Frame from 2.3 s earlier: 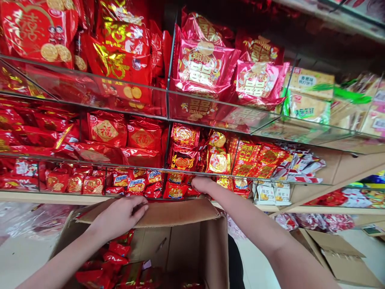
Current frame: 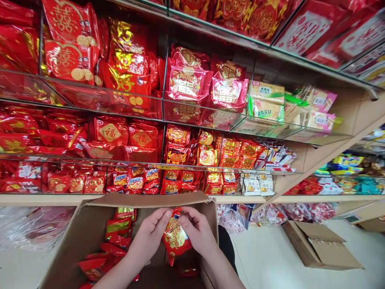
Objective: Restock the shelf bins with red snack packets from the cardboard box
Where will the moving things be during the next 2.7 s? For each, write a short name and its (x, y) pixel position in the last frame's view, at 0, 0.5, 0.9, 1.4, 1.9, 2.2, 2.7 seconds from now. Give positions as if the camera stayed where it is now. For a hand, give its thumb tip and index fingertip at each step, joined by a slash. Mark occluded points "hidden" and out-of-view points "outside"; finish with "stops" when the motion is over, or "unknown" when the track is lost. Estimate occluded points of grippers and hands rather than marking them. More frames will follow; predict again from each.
red and gold snack packet: (176, 236) (181, 219) (179, 189) (186, 170) hidden hidden hidden
left hand: (173, 211)/(177, 213) (176, 221)/(171, 210) (176, 187)/(173, 184) (185, 165)/(183, 161) (177, 152)/(179, 153) (173, 153)/(175, 151) (169, 158)/(171, 152)
right hand: (180, 214)/(176, 213) (194, 214)/(194, 225) (211, 222)/(209, 217) (206, 228)/(202, 223) stops

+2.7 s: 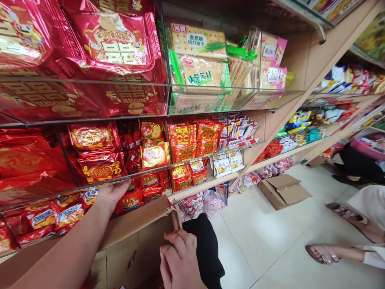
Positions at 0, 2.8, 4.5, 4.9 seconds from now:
left hand: (113, 173)/(114, 164) (128, 193)/(134, 194) outside unknown
right hand: (165, 254)/(160, 251) (129, 188)/(133, 183) outside unknown

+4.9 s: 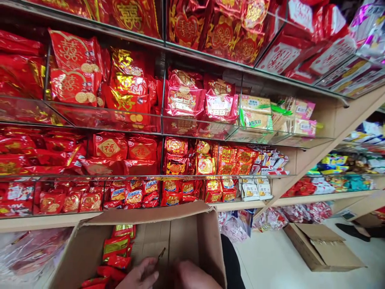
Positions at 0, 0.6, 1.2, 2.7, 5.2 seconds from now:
red and gold snack packet: hidden (186, 252) (186, 255) (190, 189) (189, 189)

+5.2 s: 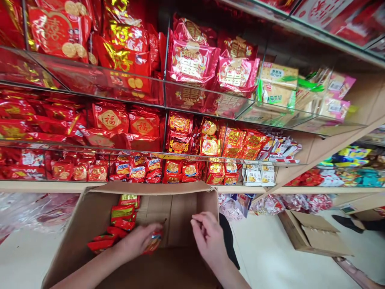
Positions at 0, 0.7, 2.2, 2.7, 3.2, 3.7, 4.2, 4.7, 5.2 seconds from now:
red and gold snack packet: hidden (173, 228) (184, 208) hidden hidden hidden (174, 167) (172, 170) (172, 170)
right hand: (195, 220)/(192, 216) (187, 210)/(184, 223) (201, 208)/(197, 216) (216, 200)/(212, 204) (204, 209)/(202, 210) (203, 208)/(201, 210) (202, 210)/(200, 211) (199, 213)/(198, 213) (196, 213)/(196, 215)

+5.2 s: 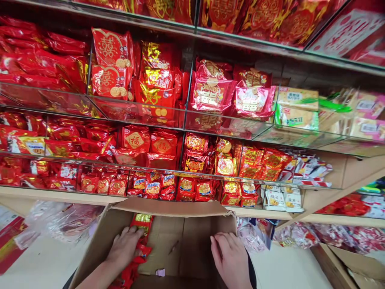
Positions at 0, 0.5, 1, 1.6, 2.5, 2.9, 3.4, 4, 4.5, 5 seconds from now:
red and gold snack packet: hidden (174, 251) (184, 254) (190, 252) (204, 231) (225, 195) (206, 188) stops
red and gold snack packet: hidden (168, 264) (172, 262) (173, 284) (184, 285) (181, 288) outside outside (176, 288) (189, 269)
left hand: (136, 251)/(145, 236) (169, 245)/(168, 240) (181, 256)/(178, 229) (181, 254)/(184, 241) (195, 239)/(199, 238) (188, 239)/(192, 247) (182, 260)/(185, 268) (178, 258)/(180, 263) (180, 263)/(183, 260) (191, 261)/(189, 253)
right hand: (214, 238)/(214, 241) (179, 253)/(179, 237) (192, 239)/(193, 250) (203, 240)/(199, 244) (210, 248)/(215, 224) (229, 201)/(230, 194) (210, 177)/(209, 177) (205, 187)/(203, 185) (205, 182)/(202, 180) (221, 237)/(218, 222)

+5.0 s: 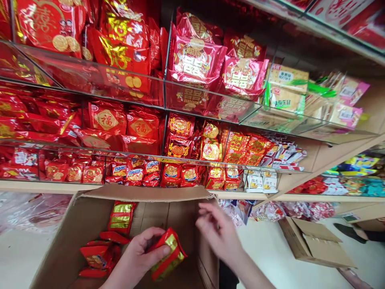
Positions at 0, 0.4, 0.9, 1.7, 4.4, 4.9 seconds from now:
red and gold snack packet: (167, 254) (176, 231) (167, 233) (174, 226) (178, 168) (178, 168)
left hand: (170, 248)/(168, 239) (165, 229)/(164, 225) (152, 217)/(154, 220) (168, 230)/(168, 215) unknown
right hand: (200, 222)/(199, 208) (191, 215)/(186, 224) (185, 225)/(177, 226) (185, 232)/(188, 217) (213, 209)/(209, 201) (211, 211)/(207, 204)

